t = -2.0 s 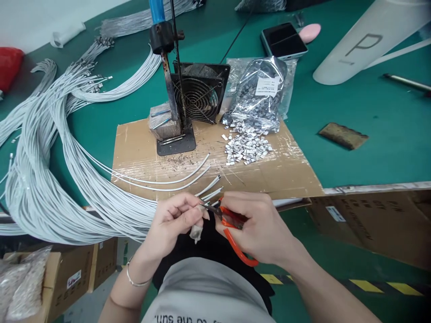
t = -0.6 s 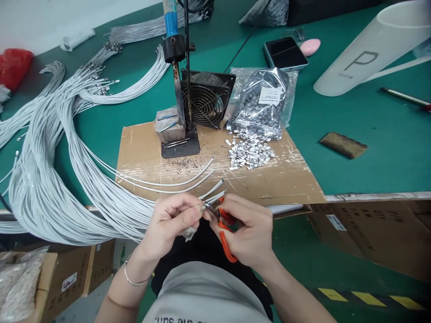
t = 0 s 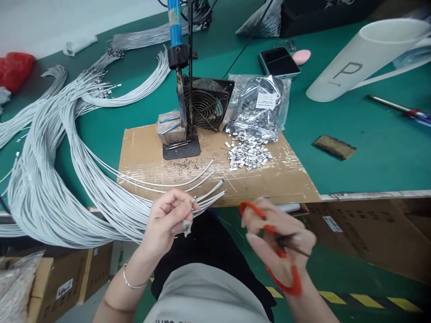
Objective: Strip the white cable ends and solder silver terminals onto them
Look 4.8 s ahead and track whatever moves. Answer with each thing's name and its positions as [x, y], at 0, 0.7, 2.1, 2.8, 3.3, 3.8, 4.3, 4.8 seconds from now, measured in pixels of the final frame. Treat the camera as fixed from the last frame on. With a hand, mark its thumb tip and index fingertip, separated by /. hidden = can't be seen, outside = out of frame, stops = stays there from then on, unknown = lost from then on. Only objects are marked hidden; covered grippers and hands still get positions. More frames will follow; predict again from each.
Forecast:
orange-handled scissors: [276, 242] [237, 213] [246, 217] [242, 213] [244, 208] [237, 216] [243, 218] [239, 220]
single white cable: [191, 207] [202, 206] [210, 210] [211, 211] [210, 203] [204, 201] [207, 201] [209, 203]
left hand: [193, 197]/[195, 207] [201, 208]/[199, 213] [212, 211]/[210, 216] [209, 215]/[213, 220] [206, 206]/[208, 211] [200, 198]/[201, 206] [205, 196]/[204, 199] [207, 201]/[211, 204]
right hand: [239, 223]/[256, 243] [210, 207]/[205, 205] [215, 207]/[210, 210] [216, 205]/[224, 220] [212, 201]/[216, 212] [212, 200]/[207, 203] [217, 201]/[215, 204] [227, 208]/[251, 224]

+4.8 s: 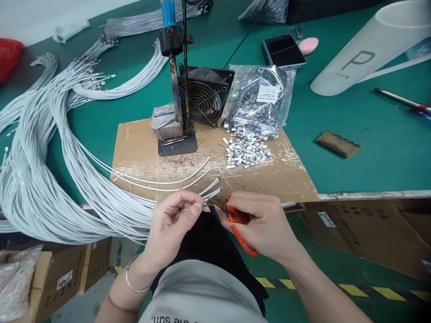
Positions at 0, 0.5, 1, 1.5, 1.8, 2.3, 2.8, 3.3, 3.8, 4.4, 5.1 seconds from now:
orange-handled scissors: [234, 221] [233, 224] [230, 222] [284, 209] [223, 222] [223, 223] [224, 224] [224, 224] [220, 225] [221, 222] [224, 225]
single white cable: [203, 204] [203, 209] [202, 209] [195, 213] [196, 203] [197, 204] [198, 208] [198, 211] [201, 205] [196, 205] [198, 209]
left hand: [201, 202]/[205, 204] [202, 207]/[206, 211] [201, 206]/[204, 210] [192, 206]/[196, 215] [193, 200]/[197, 207] [195, 202]/[199, 207] [195, 205]/[199, 209] [198, 208]/[200, 211] [197, 205]/[201, 207] [193, 204]/[197, 208] [196, 207]/[199, 209]
right hand: [223, 207]/[246, 224] [222, 212]/[243, 229] [224, 207]/[242, 229] [249, 186]/[261, 223] [212, 208]/[233, 228] [216, 209]/[235, 232] [217, 211]/[237, 234] [220, 212]/[237, 233] [213, 206]/[229, 231] [214, 210]/[236, 231] [215, 209]/[234, 234]

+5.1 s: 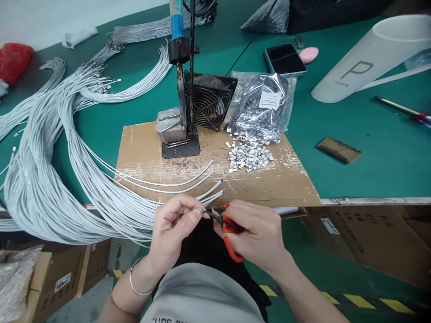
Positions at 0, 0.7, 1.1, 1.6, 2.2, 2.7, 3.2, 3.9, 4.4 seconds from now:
orange-handled scissors: [228, 227] [228, 226] [227, 225] [250, 220] [227, 226] [227, 226] [227, 225] [301, 216] [229, 231]
right hand: [218, 211]/[237, 236] [224, 215]/[240, 236] [223, 213]/[238, 235] [232, 200]/[242, 232] [219, 214]/[239, 235] [225, 210]/[242, 237] [221, 210]/[238, 233] [257, 194]/[268, 229] [218, 219]/[242, 236]

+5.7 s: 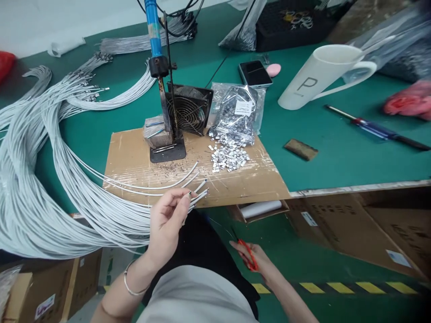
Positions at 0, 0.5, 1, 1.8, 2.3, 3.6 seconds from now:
orange-handled scissors: hidden [368, 206] hidden hidden hidden [325, 114]
bundle of white cables: [94, 197] [94, 197] [94, 197] [102, 226] [89, 224] [91, 158]
single white cable: [189, 195] [181, 187] hidden hidden hidden hidden
left hand: [189, 195]/[192, 194] [184, 201]/[182, 184] [96, 241]/[86, 249] [128, 236]/[145, 225] [119, 237]/[143, 222] [169, 181]/[163, 171]

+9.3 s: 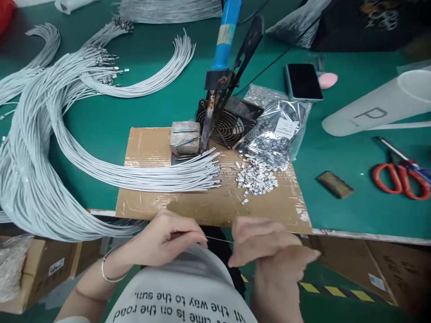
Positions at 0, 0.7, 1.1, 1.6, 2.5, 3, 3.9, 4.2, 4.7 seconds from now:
single white cable: hidden [197, 190] [196, 196] [195, 208] [192, 197] [190, 198] [190, 206] [188, 208] [186, 198]
thin solder wire: [221, 240] [242, 198] [240, 189] [240, 188] [234, 188] [241, 214] [240, 214] [225, 210] [222, 212]
left hand: [206, 237]/[208, 254] [193, 189]/[197, 190] [194, 199]/[199, 198] [209, 208]/[206, 214] [210, 194]/[207, 201] [206, 196]/[205, 203] [203, 203]/[200, 211] [201, 198]/[197, 211] [201, 192]/[195, 202]

